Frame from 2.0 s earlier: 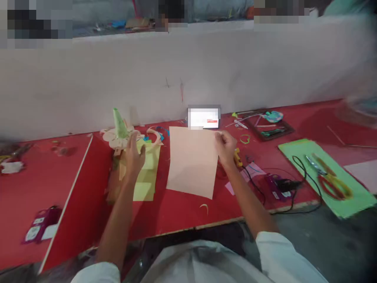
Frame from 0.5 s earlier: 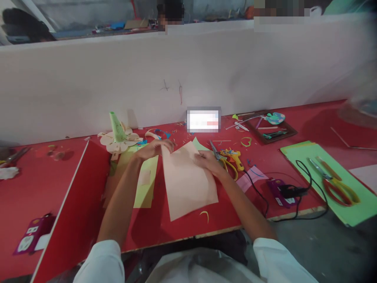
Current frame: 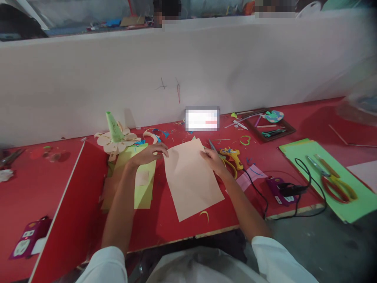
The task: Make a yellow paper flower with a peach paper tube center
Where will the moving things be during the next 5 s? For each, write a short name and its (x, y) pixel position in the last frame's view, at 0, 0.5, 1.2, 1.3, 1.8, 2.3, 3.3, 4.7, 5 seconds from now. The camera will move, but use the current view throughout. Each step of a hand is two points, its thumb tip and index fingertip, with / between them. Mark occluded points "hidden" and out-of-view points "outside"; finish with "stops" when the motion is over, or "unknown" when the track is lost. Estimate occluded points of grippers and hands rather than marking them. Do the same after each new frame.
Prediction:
peach paper sheet: (192, 178) (193, 186) (189, 189) (190, 185) (185, 176) (189, 169) (195, 188) (180, 163) (182, 160)
left hand: (165, 157)/(168, 158) (176, 152)/(171, 156) (183, 147)/(179, 143) (183, 146)/(180, 138) (177, 142)/(178, 129) (175, 144)/(175, 129) (186, 146)/(187, 137) (155, 126)/(157, 132) (160, 125)/(160, 132)
right hand: (200, 151)/(207, 158) (197, 155)/(194, 156) (186, 156)/(182, 155) (183, 151)/(184, 152) (178, 144)/(186, 147) (185, 143)/(191, 146) (181, 161)/(184, 160) (196, 168)/(187, 156) (192, 168)/(189, 155)

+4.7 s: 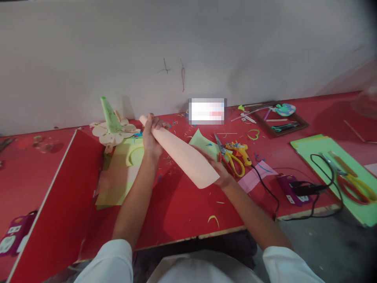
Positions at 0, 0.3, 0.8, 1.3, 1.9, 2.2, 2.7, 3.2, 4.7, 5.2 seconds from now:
peach paper sheet: (183, 155) (186, 153) (182, 155) (186, 154) (186, 155) (186, 156) (185, 154) (184, 161) hidden (185, 186)
yellow hot glue gun: (241, 151) (241, 151) (241, 151) (241, 151) (241, 151) (241, 151) (241, 151) (241, 151) (249, 141) (218, 139)
left hand: (155, 111)/(157, 119) (160, 111)/(161, 120) (158, 111)/(156, 119) (171, 114)/(165, 122) (174, 115)/(167, 121) (177, 117)/(170, 125) (175, 117)/(168, 122) (193, 127)/(183, 128) unknown
right hand: (202, 161)/(191, 148) (197, 161)/(193, 147) (204, 157)/(200, 144) (200, 167)/(194, 155) (202, 164)/(197, 156) (203, 167)/(197, 158) (204, 165)/(197, 155) (191, 161)/(183, 152) (249, 144)/(250, 146) (211, 146)/(219, 146)

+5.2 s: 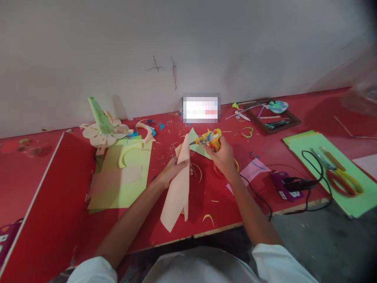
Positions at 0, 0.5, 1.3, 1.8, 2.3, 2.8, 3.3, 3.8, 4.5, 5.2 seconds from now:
yellow hot glue gun: (211, 139) (200, 145) (202, 145) (206, 142) (207, 148) (206, 151) (201, 152) (199, 152) (204, 153) (204, 153)
left hand: (192, 160)/(188, 163) (195, 162)/(190, 163) (195, 163)/(189, 162) (193, 161)/(188, 161) (191, 162)/(187, 162) (191, 162)/(187, 162) (192, 163)/(187, 162) (192, 164)/(188, 161) (192, 162)/(189, 154) (192, 162)/(190, 154)
right hand: (204, 146)/(213, 145) (201, 150)/(204, 149) (197, 150)/(206, 147) (205, 150)/(214, 134) (206, 150)/(214, 144) (207, 147)/(213, 149) (201, 148)/(205, 151) (199, 148)/(203, 151) (203, 151)/(207, 155) (202, 152)/(206, 155)

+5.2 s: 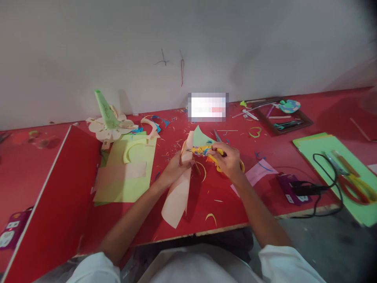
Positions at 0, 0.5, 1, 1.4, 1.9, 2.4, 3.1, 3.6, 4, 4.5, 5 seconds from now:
peach paper sheet: (180, 185) (179, 182) (186, 172) (189, 161) (194, 162) (192, 165) (190, 165) (188, 164) (191, 159) (193, 166) (191, 166)
yellow hot glue gun: (211, 152) (247, 146) (257, 154) stops
left hand: (197, 160)/(195, 152) (193, 159)/(189, 154) (193, 149)/(190, 150) (194, 143)/(191, 140) (197, 151)/(198, 139) (190, 139)/(187, 139) (187, 137)/(184, 139) (182, 134)/(183, 137) (163, 127)/(158, 116) (181, 167)/(192, 154) (191, 174)/(188, 167)
right hand: (209, 150)/(212, 154) (250, 140)/(255, 144) (230, 144)/(228, 148) (186, 158)/(188, 144) (193, 154)/(196, 138) (188, 161)/(188, 143) (185, 164)/(185, 145) (185, 165)/(184, 146) (189, 164)/(187, 144) (203, 154)/(199, 153) (224, 164)/(230, 162)

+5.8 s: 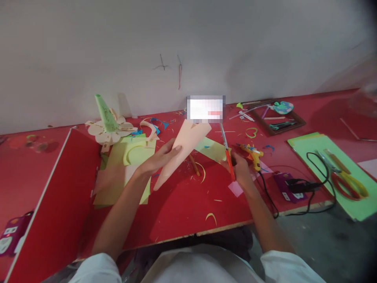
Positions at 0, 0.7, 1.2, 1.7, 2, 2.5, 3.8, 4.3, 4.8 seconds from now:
peach paper sheet: (181, 149) (172, 141) (174, 146) (176, 146) (175, 147) (176, 148) (177, 152) (173, 152) (175, 154)
scissors with red and yellow handles: (219, 157) (214, 162) (213, 160) (214, 160) (212, 159) (212, 158) (210, 160) stops
left hand: (184, 150)/(184, 144) (176, 146)/(172, 131) (179, 148)/(175, 136) (180, 150)/(179, 140) (182, 151)/(180, 142) (182, 152)/(181, 143) (183, 154)/(183, 149) (180, 148)/(182, 142) (180, 149)/(180, 149)

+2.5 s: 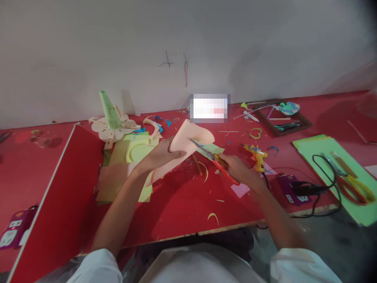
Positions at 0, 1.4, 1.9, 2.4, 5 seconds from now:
left hand: (186, 151)/(185, 142) (187, 153)/(187, 148) (184, 147)/(185, 141) (184, 148)/(183, 148) (185, 154)/(181, 131)

